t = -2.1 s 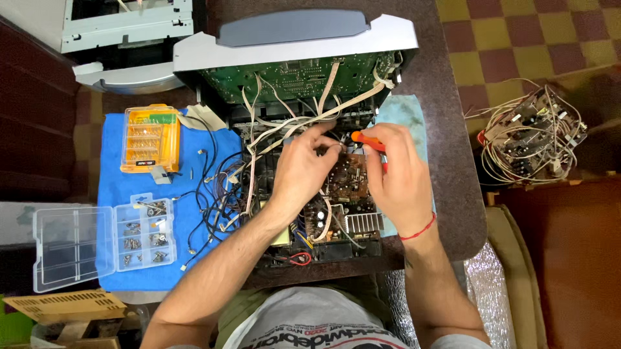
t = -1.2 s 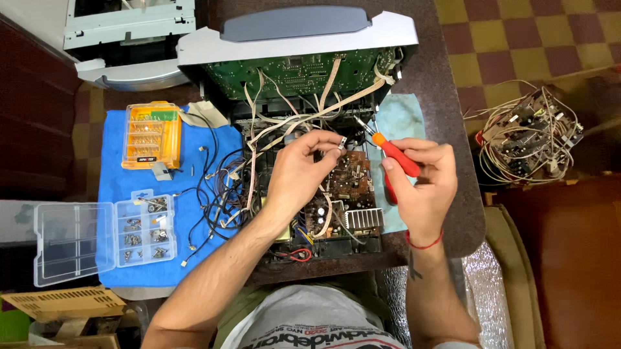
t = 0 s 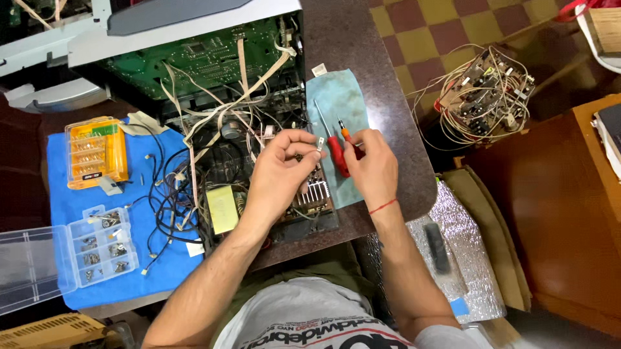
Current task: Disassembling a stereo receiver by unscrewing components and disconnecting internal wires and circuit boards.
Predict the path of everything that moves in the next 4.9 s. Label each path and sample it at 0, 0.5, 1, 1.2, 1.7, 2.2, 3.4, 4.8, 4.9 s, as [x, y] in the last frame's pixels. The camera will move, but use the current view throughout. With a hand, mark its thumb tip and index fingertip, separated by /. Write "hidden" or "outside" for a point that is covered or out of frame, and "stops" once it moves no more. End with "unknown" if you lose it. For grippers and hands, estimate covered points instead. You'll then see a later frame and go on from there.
small metal bracket: [320, 143] [313, 138] [293, 133] [287, 130] [285, 116] [276, 97] hidden hidden hidden
left hand: [316, 157]/[314, 140] [310, 152]/[303, 139] [288, 148]/[289, 134] [285, 147]/[288, 131] [252, 126]/[267, 111] [256, 124]/[264, 111] [259, 113]/[257, 99] [258, 115]/[265, 98] [257, 115]/[266, 98]
right hand: [346, 145]/[353, 144] [323, 141]/[320, 137] [295, 147]/[290, 142] [293, 142]/[284, 140] [288, 126]/[283, 125] [278, 106]/[274, 103] [271, 103]/[264, 99] stops

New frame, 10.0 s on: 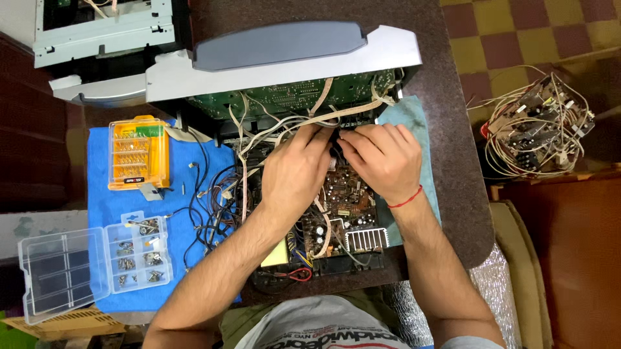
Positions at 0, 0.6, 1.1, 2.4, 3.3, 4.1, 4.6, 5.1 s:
left hand: [326, 148]/[329, 130] [325, 146]/[325, 129] [325, 137]/[334, 128] [342, 156]/[348, 150] [343, 156]/[351, 152] [342, 160]/[349, 154] [344, 165]/[347, 156] [341, 168]/[345, 161]
right hand: [347, 131]/[345, 133] [347, 132]/[346, 131] [348, 133]/[345, 133] [364, 148]/[363, 149] stops

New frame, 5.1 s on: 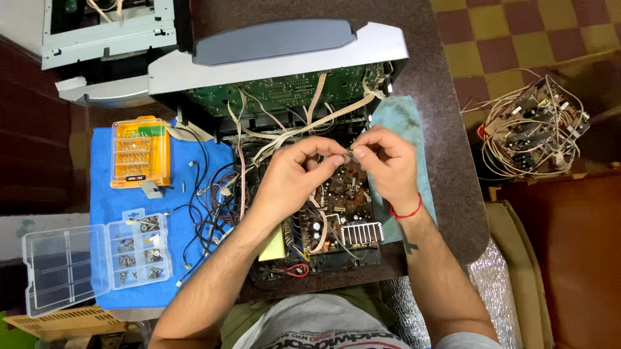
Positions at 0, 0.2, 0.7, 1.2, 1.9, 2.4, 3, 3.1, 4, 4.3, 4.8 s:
right hand: [356, 144]/[355, 147] [355, 148]/[354, 152] [355, 152]/[353, 154] [352, 154]/[350, 154] [355, 151]/[354, 153] [355, 156]/[352, 158] [355, 155]/[352, 160] [354, 156]/[349, 161] [361, 149]/[367, 153] [347, 160]/[357, 163] [350, 159]/[359, 159]

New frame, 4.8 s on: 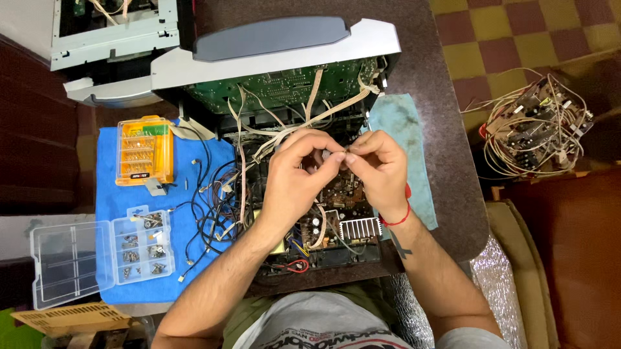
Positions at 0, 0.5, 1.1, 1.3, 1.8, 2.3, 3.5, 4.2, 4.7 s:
small metal bracket: [346, 152] [348, 152] [345, 151] [344, 150] [336, 146] stops
left hand: [339, 151]/[340, 148] [341, 152]/[342, 149] [339, 154]/[340, 152] [338, 153]/[338, 151] [330, 150]/[330, 146] [331, 154]/[332, 149] [327, 146]/[329, 150] stops
right hand: [349, 155]/[357, 154] [345, 155]/[352, 156] [350, 150]/[349, 154] [348, 150]/[348, 155] [339, 154]/[340, 141] [339, 153]/[338, 150] [338, 153]/[335, 149] [340, 152]/[337, 151] [334, 158]/[333, 156]

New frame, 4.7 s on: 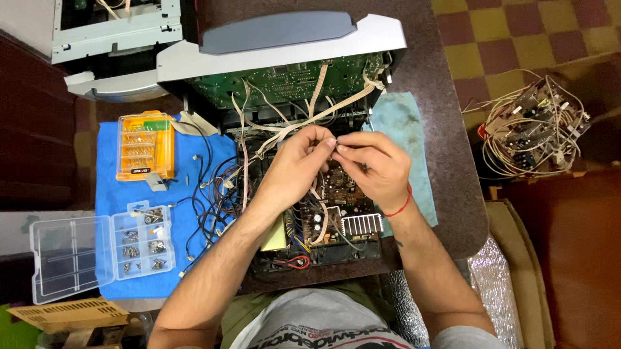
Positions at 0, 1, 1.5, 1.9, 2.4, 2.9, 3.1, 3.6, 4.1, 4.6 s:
small metal bracket: [337, 143] [338, 143] [347, 140] [350, 132] [337, 121] hidden hidden hidden hidden hidden
left hand: [328, 143]/[333, 151] [331, 144]/[338, 148] [332, 137]/[342, 134] [320, 147]/[333, 130] [306, 138]/[325, 123] [302, 128]/[309, 118] [303, 128]/[308, 119] [308, 135]/[321, 121] [313, 136]/[328, 116] [309, 139]/[327, 119]
right hand: [337, 152]/[335, 150] [339, 147]/[342, 151] [349, 141]/[354, 150] [354, 131]/[357, 139] [341, 121]/[343, 129] [338, 118]/[338, 127] [338, 118]/[338, 128] [334, 121]/[342, 130] [334, 124]/[334, 126] [336, 120]/[336, 123]

